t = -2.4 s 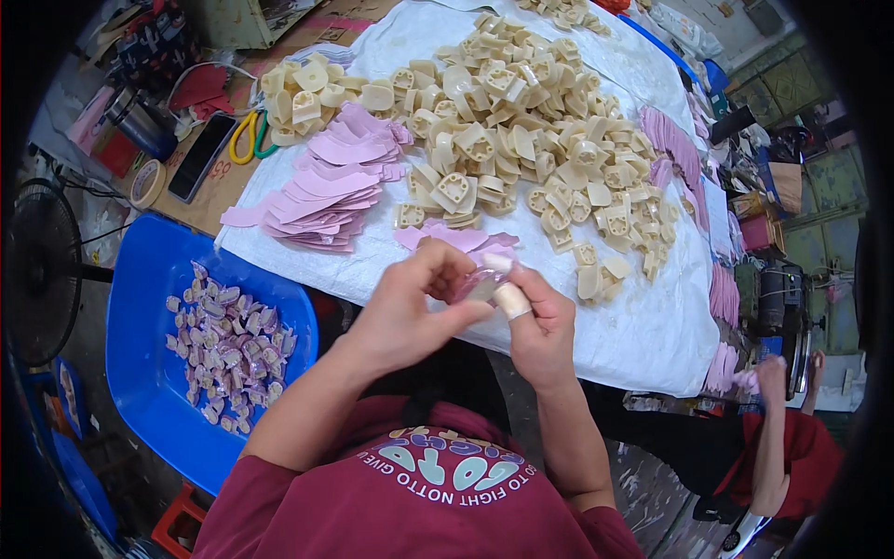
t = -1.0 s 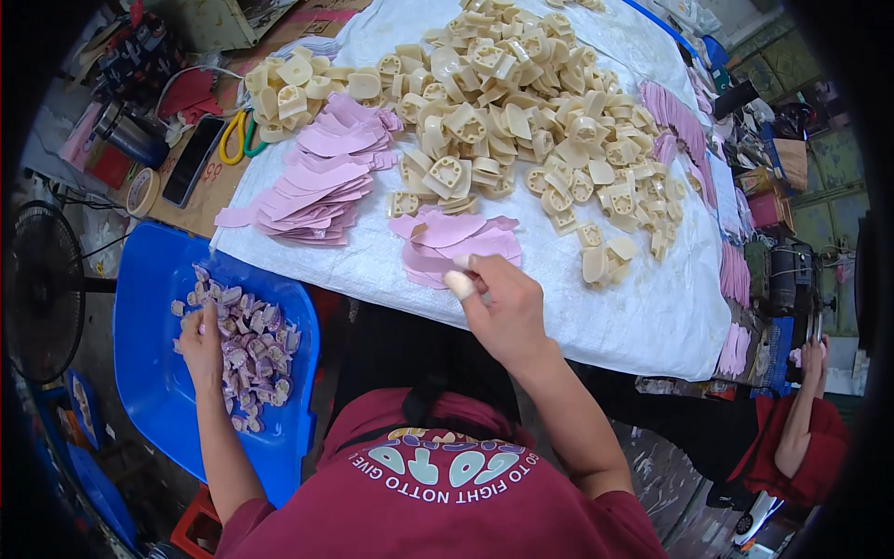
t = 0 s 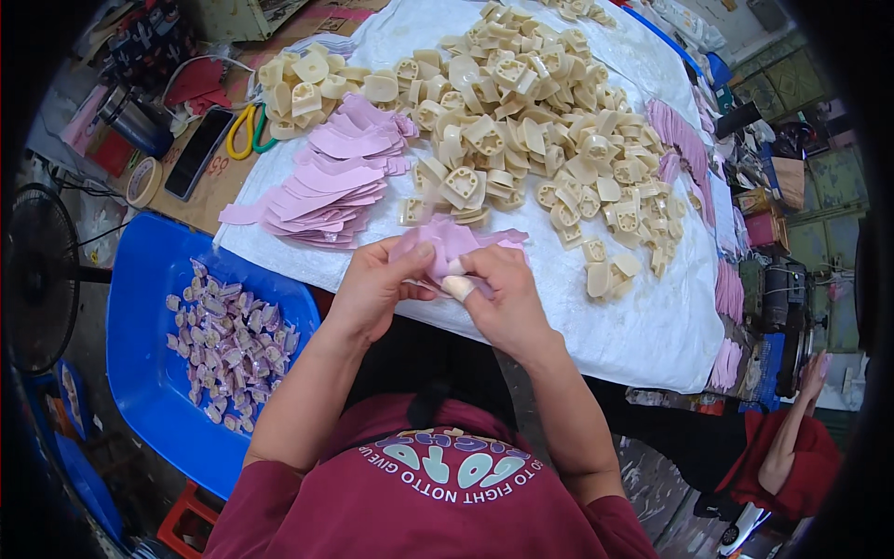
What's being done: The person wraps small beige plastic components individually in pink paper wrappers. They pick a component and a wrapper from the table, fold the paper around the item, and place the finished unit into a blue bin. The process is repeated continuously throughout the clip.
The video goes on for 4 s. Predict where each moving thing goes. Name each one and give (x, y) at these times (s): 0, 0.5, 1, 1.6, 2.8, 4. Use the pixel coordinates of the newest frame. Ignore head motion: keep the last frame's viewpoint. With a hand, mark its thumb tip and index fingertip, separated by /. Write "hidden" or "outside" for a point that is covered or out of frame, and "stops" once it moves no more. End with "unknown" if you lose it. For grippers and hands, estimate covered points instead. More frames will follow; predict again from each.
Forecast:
pink wrapper strip: (441, 252) (456, 268) (455, 269) (503, 270) (490, 270) (482, 286)
beige plastic component: (626, 264) (626, 264) (626, 264) (626, 264) (477, 335) (517, 302)
left hand: (426, 237)/(434, 256) (441, 266)/(443, 228) (437, 229)/(458, 235) (447, 261)/(442, 220) (465, 253)/(485, 241) (476, 283)/(496, 271)
right hand: (457, 286)/(458, 273) (468, 295)/(463, 283) (478, 303)/(469, 295) (503, 312)/(496, 296) (469, 345)/(487, 317) (527, 324)/(539, 311)

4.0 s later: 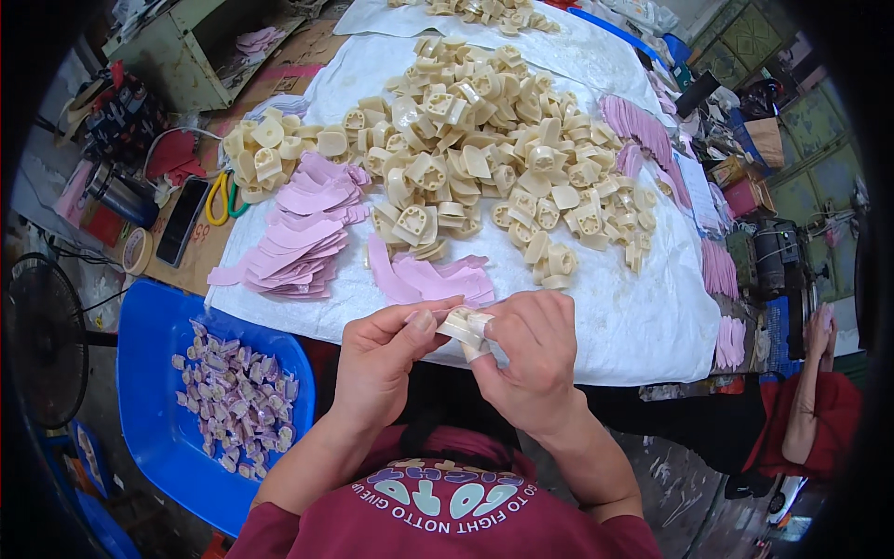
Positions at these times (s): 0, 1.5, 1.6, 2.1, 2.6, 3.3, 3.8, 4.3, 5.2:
pink wrapper strip: (436, 316) (464, 346) (463, 345) (459, 322) (461, 328) (443, 313) (215, 219) (161, 207) (164, 209)
beige plastic component: (462, 327) (492, 349) (491, 346) (481, 315) (478, 317) (483, 317) (632, 290) (590, 299) (456, 322)
left hand: (427, 315)/(449, 300) (472, 358)/(491, 337) (473, 355)/(491, 334) (463, 339)/(468, 304) (470, 338)/(467, 303) (418, 289)/(431, 292) (225, 198)/(229, 211) (164, 226)/(168, 225) (385, 282)/(375, 291)
right hand: (487, 345)/(492, 331) (482, 350)/(483, 325) (483, 350)/(484, 325) (474, 331)/(471, 299) (479, 325)/(473, 286) (483, 330)/(496, 302) (635, 302)/(636, 285) (598, 308)/(602, 292) (459, 333)/(459, 304)

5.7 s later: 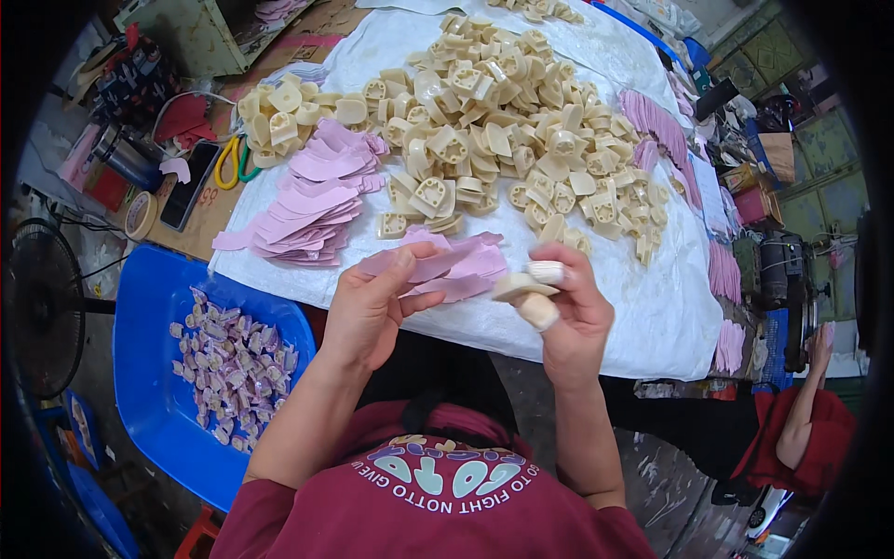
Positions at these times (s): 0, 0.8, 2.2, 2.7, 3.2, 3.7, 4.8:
beige plastic component: (521, 288) (466, 310) (473, 296) (460, 298) (482, 327) (481, 295) (453, 289)
pink wrapper strip: (412, 263) (425, 280) (455, 296) (443, 297) (512, 322) (492, 308) (452, 308)
left hand: (408, 254)/(428, 248) (434, 282)/(469, 268) (457, 296)/(465, 285) (446, 312)/(447, 300) (461, 344)/(474, 335) (468, 308)/(469, 300) (427, 264)/(466, 246)
right hand: (522, 302)/(532, 264) (484, 323)/(501, 313) (469, 309)/(479, 298) (472, 321)/(500, 268) (520, 341)/(509, 318) (498, 323)/(499, 292) (487, 302)/(495, 257)

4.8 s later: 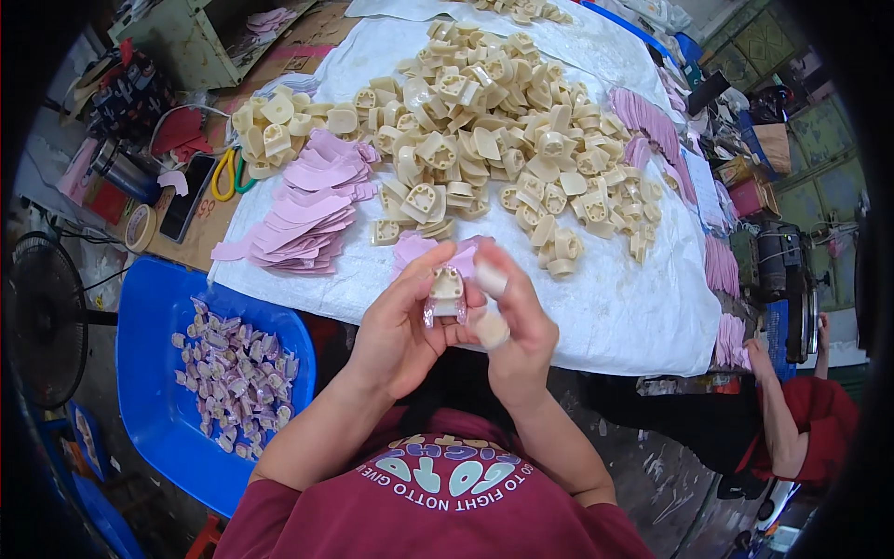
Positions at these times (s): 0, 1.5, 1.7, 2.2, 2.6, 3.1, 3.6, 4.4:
beige plastic component: (446, 292) (458, 298) (481, 309) (465, 307) (462, 287) (364, 313) hidden hidden
pink wrapper strip: (444, 310) (465, 301) (479, 326) (464, 324) (462, 272) (365, 305) hidden hidden
pink wrapper strip: hidden hidden hidden hidden hidden (459, 269) (450, 267) (540, 247)
left hand: (419, 268)/(457, 249) (459, 323)/(447, 222) (446, 326)/(489, 274) (458, 327)/(449, 289) (473, 295)/(447, 272) (380, 323)/(359, 305) (342, 307)/(324, 275) (435, 311)/(438, 282)
right hand: (478, 304)/(485, 259) (488, 286)/(465, 258) (491, 295)/(474, 294) (500, 287)/(479, 280) (493, 261)/(469, 251) (422, 314)/(423, 284) (452, 288)/(452, 277) (539, 255)/(539, 251)

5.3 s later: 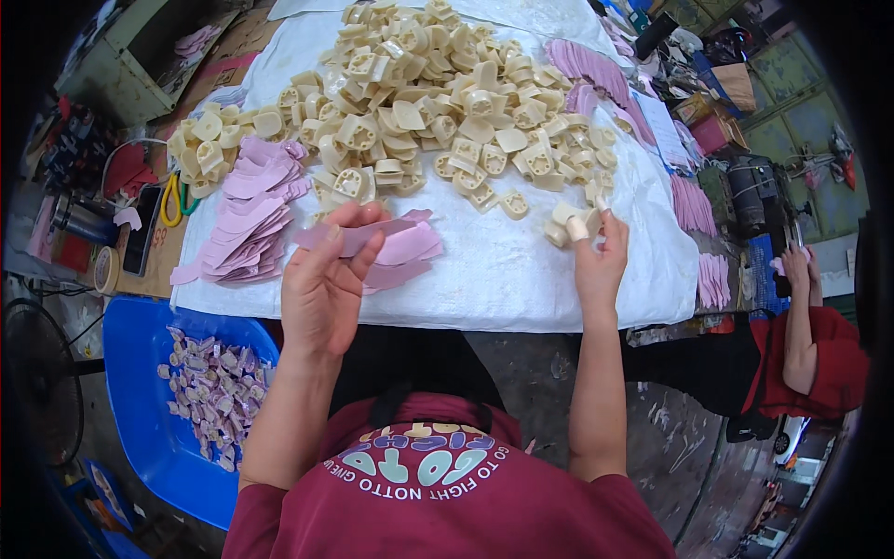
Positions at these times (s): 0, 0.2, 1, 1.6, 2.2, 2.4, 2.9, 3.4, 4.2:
pink wrapper strip: (355, 235) (477, 208) (438, 182) (348, 260) (384, 258) (394, 267) (395, 293) (397, 309) (352, 308)
beige plastic component: (570, 218) (571, 234) (462, 262) (393, 298) (421, 272) (423, 273) (418, 290) (417, 288) (376, 290)
left hand: (327, 225)/(350, 204) (462, 193)/(486, 182) (420, 173)/(446, 150) (340, 256)/(380, 227) (370, 260)/(402, 236) (379, 265)/(401, 250) (398, 287)/(406, 282) (390, 285)/(405, 279) (371, 309)/(359, 294)
right hand: (574, 229)/(597, 210) (575, 250)/(588, 230) (464, 285)/(471, 254) (408, 297)/(411, 278) (442, 286)/(452, 275) (452, 291)/(452, 276) (446, 301)/(445, 286) (422, 299)/(430, 288) (427, 292)/(470, 206)

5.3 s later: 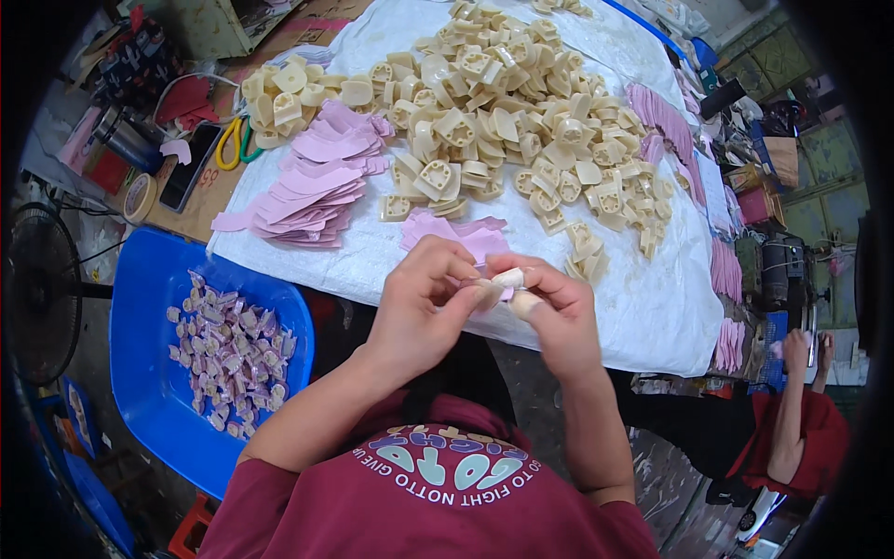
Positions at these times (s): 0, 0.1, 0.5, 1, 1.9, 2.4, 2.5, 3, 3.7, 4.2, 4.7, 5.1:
pink wrapper strip: (501, 295) (488, 314) (477, 311) (485, 277) (481, 261) (479, 251) (478, 250) (489, 269) (481, 319) (481, 269) (468, 269) (216, 305)
beige plastic component: (487, 291) (494, 293) (481, 301) (495, 279) hidden hidden hidden (492, 271) (482, 305) (482, 282) (468, 281) (216, 309)
left hand: (479, 293)/(479, 281) (482, 292)/(480, 283) (475, 303)/(474, 299) (469, 256)/(503, 257) (484, 256)/(486, 209) (469, 251)/(475, 208) (479, 261)/(463, 198) (490, 304)/(468, 199) (458, 322)/(482, 269) (489, 298)/(474, 262) (478, 292)/(460, 262) (230, 311)/(196, 285)
right hand: (515, 296)/(501, 283) (518, 300)/(510, 286) (499, 305)/(501, 293) (511, 298)/(510, 278) (497, 282)/(487, 246) (489, 267)/(480, 229) (492, 273)/(481, 232) (516, 278)/(487, 237) (503, 294)/(491, 276) (519, 257)/(491, 247) (481, 279)/(475, 249) (474, 272)/(480, 254)

